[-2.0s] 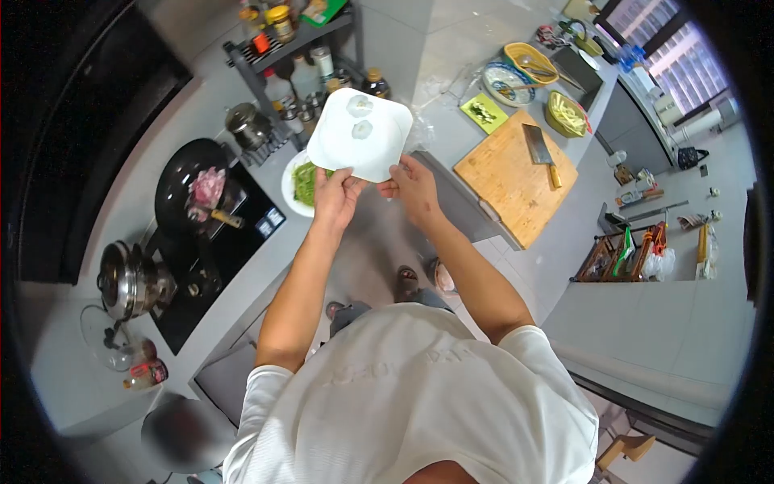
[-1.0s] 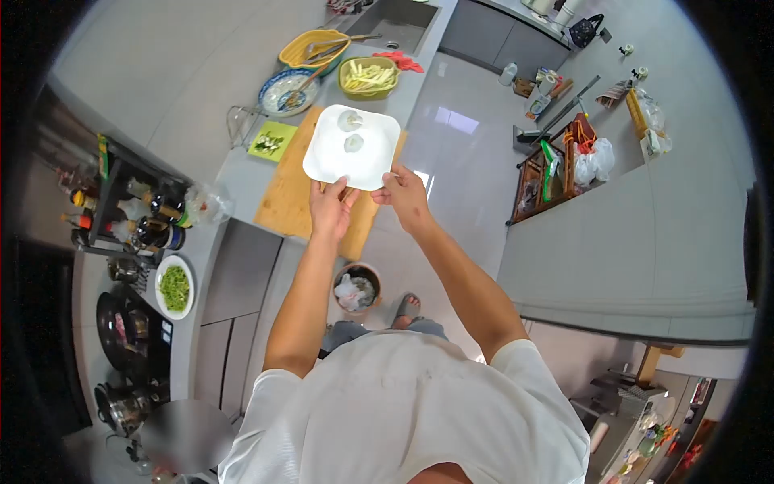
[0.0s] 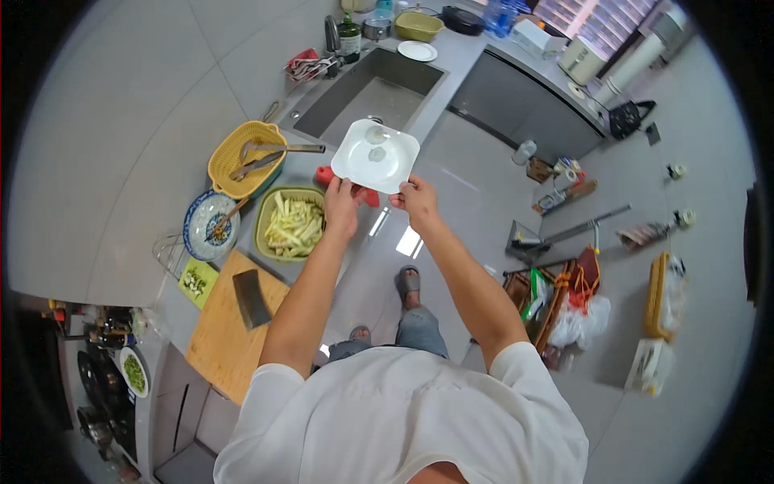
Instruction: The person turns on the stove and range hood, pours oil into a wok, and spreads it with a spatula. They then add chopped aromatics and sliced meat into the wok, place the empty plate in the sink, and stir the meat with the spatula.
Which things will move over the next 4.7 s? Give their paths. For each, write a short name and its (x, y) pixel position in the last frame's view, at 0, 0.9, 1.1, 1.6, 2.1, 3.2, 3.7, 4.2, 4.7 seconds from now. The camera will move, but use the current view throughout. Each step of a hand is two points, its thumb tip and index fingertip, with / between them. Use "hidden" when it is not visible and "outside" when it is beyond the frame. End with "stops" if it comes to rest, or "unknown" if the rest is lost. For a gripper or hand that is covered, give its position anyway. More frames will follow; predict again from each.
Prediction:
white square plate: (375, 156) (359, 130) (359, 130) (359, 130) (359, 130) hidden hidden hidden hidden
left hand: (347, 178)/(350, 171) (364, 130)/(355, 134) (360, 125)/(354, 128) (318, 102)/(311, 99) (223, 379)/(206, 358) outside (127, 482)/(120, 471) (101, 440)/(96, 431) (109, 426)/(109, 422)
right hand: (401, 184)/(398, 177) (366, 138)/(364, 139) (362, 134)/(361, 137) (321, 99)/(311, 100) (218, 364)/(203, 355) outside (125, 479)/(119, 470) (99, 438)/(96, 431) (108, 410)/(101, 404)

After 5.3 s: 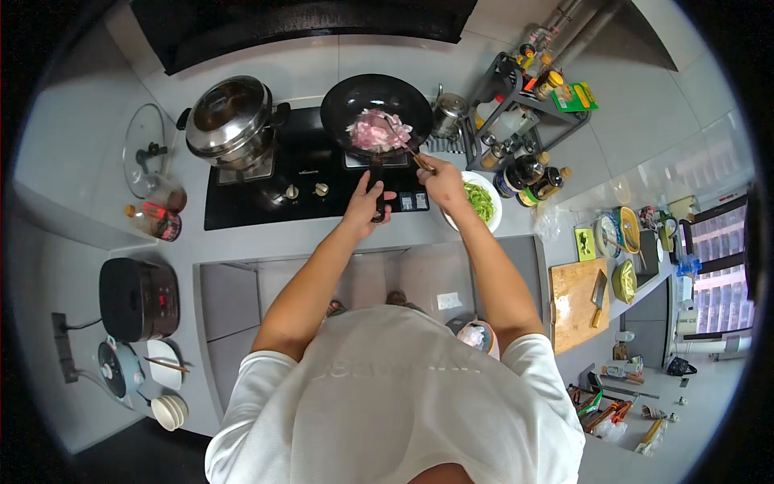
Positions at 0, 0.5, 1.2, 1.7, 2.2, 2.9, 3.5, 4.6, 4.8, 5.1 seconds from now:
metal spatula with wooden handle: (405, 145) (408, 127) (393, 131) (421, 129) (416, 131) (401, 125) (395, 126) (402, 142) (385, 146) (387, 138)
right hand: (423, 171)/(422, 155) (422, 153)/(416, 138) (408, 150)/(402, 136) (448, 157)/(438, 143) (430, 155)/(425, 142) (421, 148)/(412, 137) (410, 144)/(402, 129) (426, 163)/(423, 147) (419, 166)/(416, 153) (418, 163)/(413, 151)

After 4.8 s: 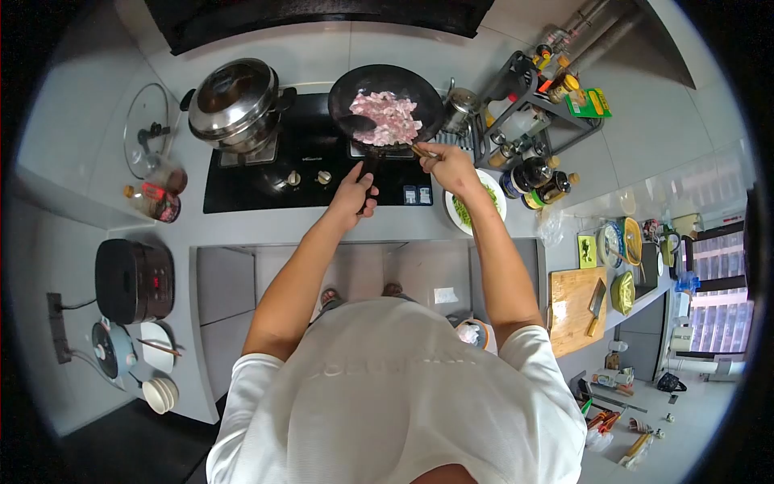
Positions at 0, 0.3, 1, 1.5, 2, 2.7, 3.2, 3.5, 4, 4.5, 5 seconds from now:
metal spatula with wooden handle: (392, 138) (394, 130) (388, 132) (394, 136) (420, 136) (438, 126) (429, 123) (421, 120) (423, 121) (414, 117) (389, 123)
sliced raw meat: (387, 119) (385, 119) (384, 118) (384, 118) (384, 119) (384, 120) (385, 118) (385, 119) (392, 117) (391, 115) (373, 113)
right hand: (426, 161)/(423, 148) (425, 157)/(420, 145) (417, 151)/(413, 138) (420, 154)/(418, 142) (449, 160)/(445, 149) (458, 154)/(453, 141) (450, 151)/(446, 138) (437, 143)/(436, 130) (441, 144)/(437, 132) (425, 139)/(422, 127) (404, 154)/(405, 142)

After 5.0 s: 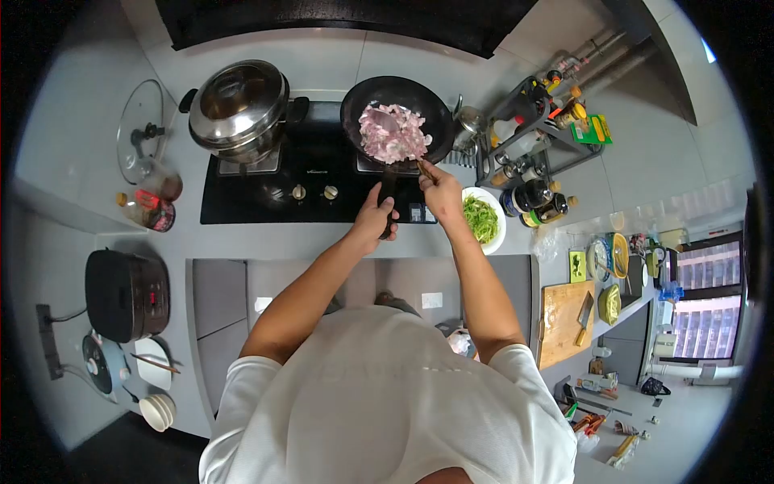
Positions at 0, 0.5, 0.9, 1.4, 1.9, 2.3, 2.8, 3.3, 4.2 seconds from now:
metal spatula with wooden handle: (408, 145) (407, 150) (406, 154) (400, 146) (403, 151) (413, 146) (414, 137) (410, 139) (430, 151)
left hand: (393, 200)/(380, 187) (391, 199)/(379, 185) (389, 197)/(376, 183) (388, 198)/(376, 184) (389, 197)/(376, 184) (388, 198)/(376, 184) (389, 197)/(376, 184) (389, 198)/(377, 184) (375, 186)/(370, 192)
right hand: (421, 179)/(423, 166) (421, 182)/(425, 167) (425, 180)/(425, 166) (418, 172)/(419, 159) (418, 178)/(419, 165) (425, 180)/(427, 167) (423, 170)/(426, 155) (424, 168)/(425, 154) (448, 181)/(449, 165)

